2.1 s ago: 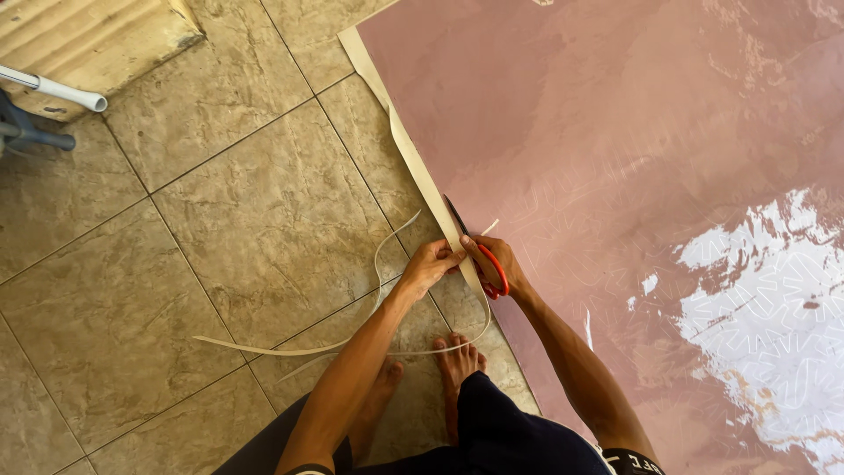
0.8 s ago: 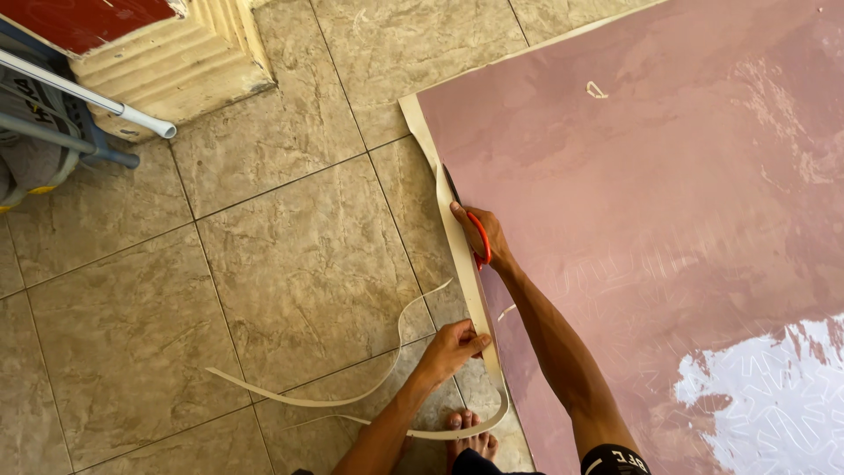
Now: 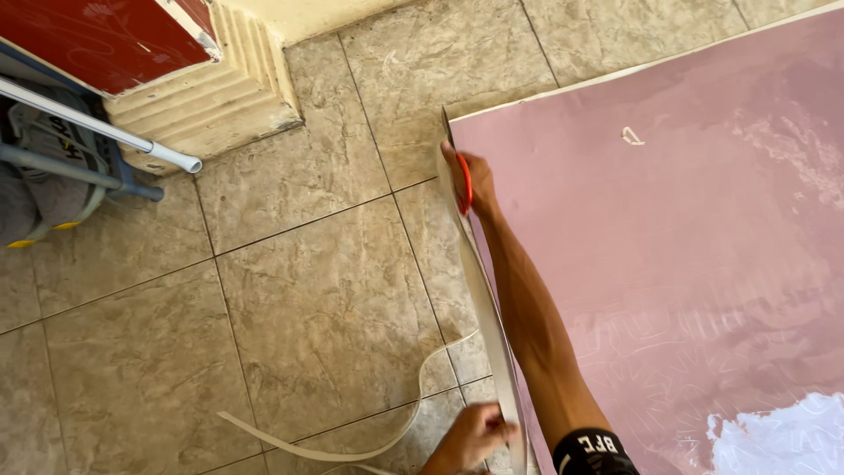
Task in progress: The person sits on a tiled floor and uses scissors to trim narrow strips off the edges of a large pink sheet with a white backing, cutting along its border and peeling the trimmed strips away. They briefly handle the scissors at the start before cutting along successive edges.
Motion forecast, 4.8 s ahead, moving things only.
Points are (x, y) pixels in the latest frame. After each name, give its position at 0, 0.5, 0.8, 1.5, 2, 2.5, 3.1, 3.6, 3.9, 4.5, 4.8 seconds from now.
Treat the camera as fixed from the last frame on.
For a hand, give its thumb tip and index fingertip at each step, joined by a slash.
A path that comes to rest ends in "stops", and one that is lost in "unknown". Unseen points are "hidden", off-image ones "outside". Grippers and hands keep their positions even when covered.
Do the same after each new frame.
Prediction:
red-handled scissors: (456, 156) (509, 316) (566, 468) (670, 428) (668, 414) (702, 361) (580, 423) (606, 420) (569, 405) (519, 370) (493, 334)
large pink sheet: (679, 264) (679, 264) (679, 264) outside (801, 424) (767, 409) stops
narrow white strip: (496, 356) (324, 327) (283, 368) hidden hidden hidden hidden hidden hidden hidden hidden
small white looped scrap: (632, 136) (632, 136) (632, 136) (632, 136) (632, 136) (632, 136) (632, 136) (632, 136) (632, 136) (619, 218) hidden
left hand: (517, 436)/(505, 442) (310, 371)/(299, 349) (282, 351)/(269, 341) (508, 242)/(495, 259) (491, 232)/(481, 224) (544, 211)/(551, 192) (589, 198)/(602, 185) (600, 232)/(608, 224) (550, 250)/(583, 236) (632, 224)/(640, 210) (636, 223)/(634, 218)
right hand: (443, 144)/(448, 173) (491, 312)/(500, 314) (549, 470)/(568, 468) (636, 423)/(675, 425) (638, 408)/(675, 422) (692, 343)/(682, 357) (543, 452)/(555, 411) (564, 405)/(598, 422) (527, 384)/(576, 410) (493, 350)/(526, 374) (477, 318)/(497, 340)

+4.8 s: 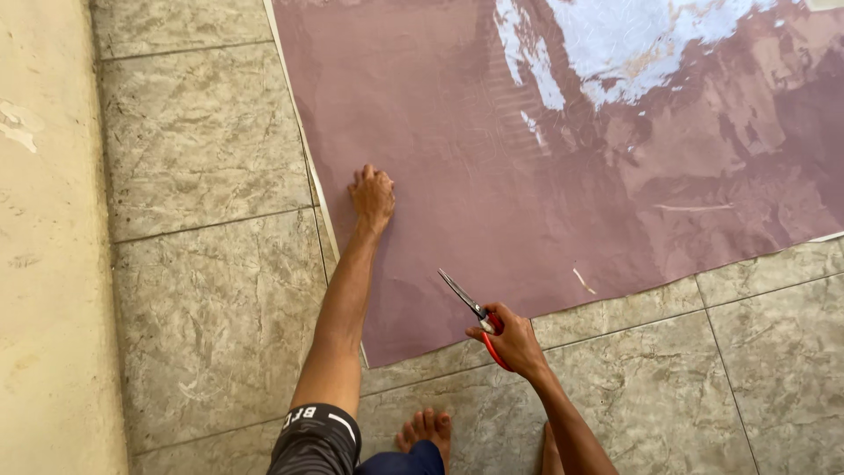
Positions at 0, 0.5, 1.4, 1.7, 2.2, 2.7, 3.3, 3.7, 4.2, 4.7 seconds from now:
red-handled scissors: (483, 318) (494, 313) (456, 349) (445, 426) (426, 376) (425, 347) (424, 351) (413, 317) (406, 294) (406, 277)
large pink sheet: (547, 132) (547, 132) (547, 132) (538, 194) (538, 202) (534, 207) (533, 215) (530, 196) stops
pink strip with white edge: hidden hidden hidden hidden hidden hidden (379, 327) (377, 325) (377, 319) (374, 306)
left hand: (398, 175)/(392, 175) (406, 216)/(403, 219) (397, 337)/(398, 330) (391, 337)/(387, 326) (393, 343)/(390, 332) (392, 346)/(391, 334) (385, 346)/(385, 336) stops
right hand: (468, 332)/(487, 314) (477, 321)/(488, 315) (456, 343)/(441, 358) (442, 414)/(438, 436) (426, 368)/(412, 389) (426, 334)/(421, 369) (428, 337)/(417, 365) (414, 306)/(411, 336) (406, 280)/(393, 309) (406, 265)/(402, 297)

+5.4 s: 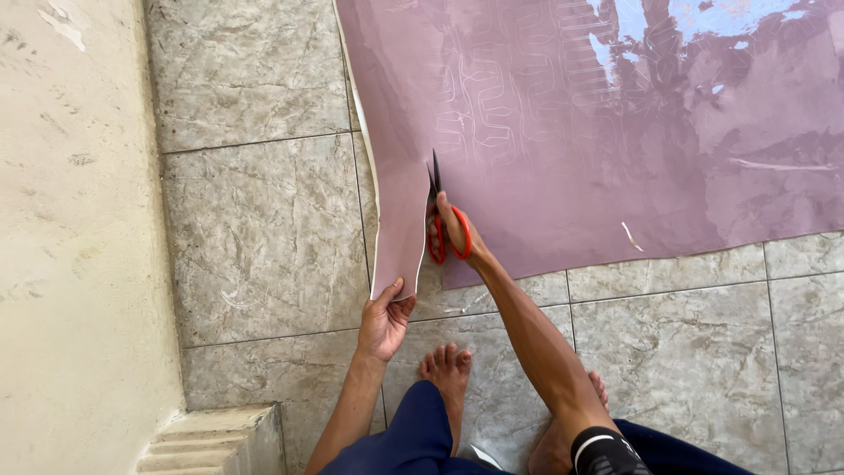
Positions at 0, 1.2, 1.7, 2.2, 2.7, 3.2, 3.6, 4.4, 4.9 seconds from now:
red-handled scissors: (440, 207) (431, 162) (476, 173) (550, 172) (483, 125) (449, 187) (434, 147) (421, 131) (422, 99)
pink strip with white edge: (401, 222) (400, 202) (394, 187) (381, 150) (366, 171) (379, 176) (380, 184) (387, 163) (386, 153)
left hand: (394, 283)/(398, 277) (394, 291)/(400, 283) (377, 277)/(377, 245) (418, 159)/(434, 126) (397, 163)/(392, 160) (411, 174)/(399, 177) (409, 180)/(397, 181) (400, 184)/(389, 186) (391, 185)/(382, 187)
right hand: (442, 194)/(427, 219) (427, 142)/(424, 176) (464, 166)/(463, 181) (528, 170)/(554, 200) (498, 96)/(466, 147) (454, 166)/(440, 203) (434, 131)/(422, 165) (418, 112)/(417, 152) (422, 83)/(415, 120)

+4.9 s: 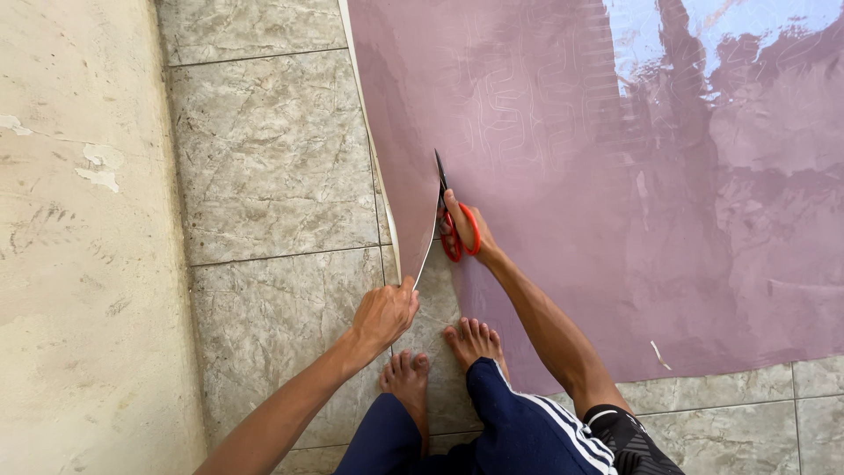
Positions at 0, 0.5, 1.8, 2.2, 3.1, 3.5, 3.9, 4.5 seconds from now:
red-handled scissors: (448, 203) (440, 178) (433, 131) (426, 100) (427, 79) (437, 90) (427, 57) (425, 50)
pink strip with white edge: (411, 257) (408, 255) (402, 236) (395, 224) (397, 206) (374, 187) (385, 186) (398, 130)
left hand: (416, 292)/(407, 292) (407, 298)/(398, 297) (395, 307)/(384, 310) (387, 308)/(376, 312) (368, 326)/(357, 321) (303, 315)/(291, 316) (265, 239)/(250, 218) (402, 143)/(399, 113)
right hand: (449, 190)/(440, 220) (435, 167)/(438, 202) (431, 118)/(431, 151) (424, 81)/(422, 125) (423, 62)/(425, 99) (427, 71)/(433, 107) (426, 38)/(425, 80) (421, 32)/(422, 76)

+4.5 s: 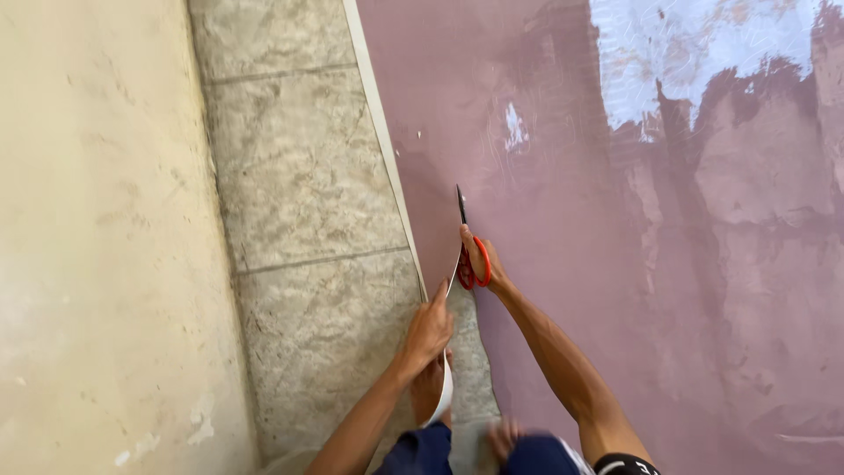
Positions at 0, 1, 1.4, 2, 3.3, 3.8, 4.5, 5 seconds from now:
red-handled scissors: (467, 236) (465, 204) (454, 192) (448, 154) (441, 132) (432, 98) (435, 84) (446, 86)
pink strip with white edge: (442, 301) (430, 265) (419, 268) (419, 267) (395, 250) (391, 256) (359, 236) (389, 175)
left hand: (447, 316)/(440, 281) (442, 279)/(431, 276) (425, 279)/(412, 275) (423, 283)/(411, 281) (386, 285)/(377, 295) (367, 292)/(356, 300) (311, 239)/(300, 234) (391, 43)/(387, 49)
right hand: (464, 223)/(464, 257) (462, 193)/(466, 222) (450, 179)/(451, 208) (445, 139)/(440, 173) (442, 108)/(430, 144) (428, 74)/(418, 110) (428, 62)/(430, 98) (442, 75)/(443, 107)

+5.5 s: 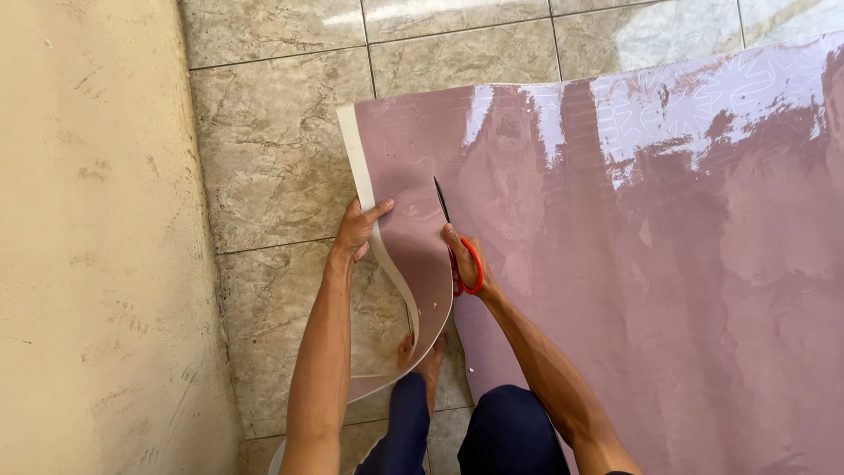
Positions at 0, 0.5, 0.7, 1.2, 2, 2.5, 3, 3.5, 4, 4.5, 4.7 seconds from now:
red-handled scissors: (452, 235) (450, 220) (450, 199) (450, 192) (462, 218) (470, 218) (494, 99) (353, 278) (370, 336) outside outside
pink strip with white edge: (430, 323) (442, 325) (442, 327) (444, 332) (444, 339) (444, 334) (367, 290) (330, 399) (347, 393) stops
left hand: (394, 199)/(393, 189) (395, 214)/(396, 205) (396, 218)/(397, 205) (398, 229)/(401, 216) (397, 242)/(400, 222) (398, 252)/(395, 230) (297, 442)/(271, 421) (377, 452)/(335, 428) outside/(323, 473) (478, 458)/(478, 435) outside
right hand: (448, 222)/(450, 256) (447, 207)/(454, 240) (453, 194)/(448, 226) (446, 199)/(450, 219) (470, 203)/(431, 219) (450, 225)/(453, 221) (450, 99)/(449, 95) (334, 291)/(351, 266) (360, 360)/(376, 331) outside outside

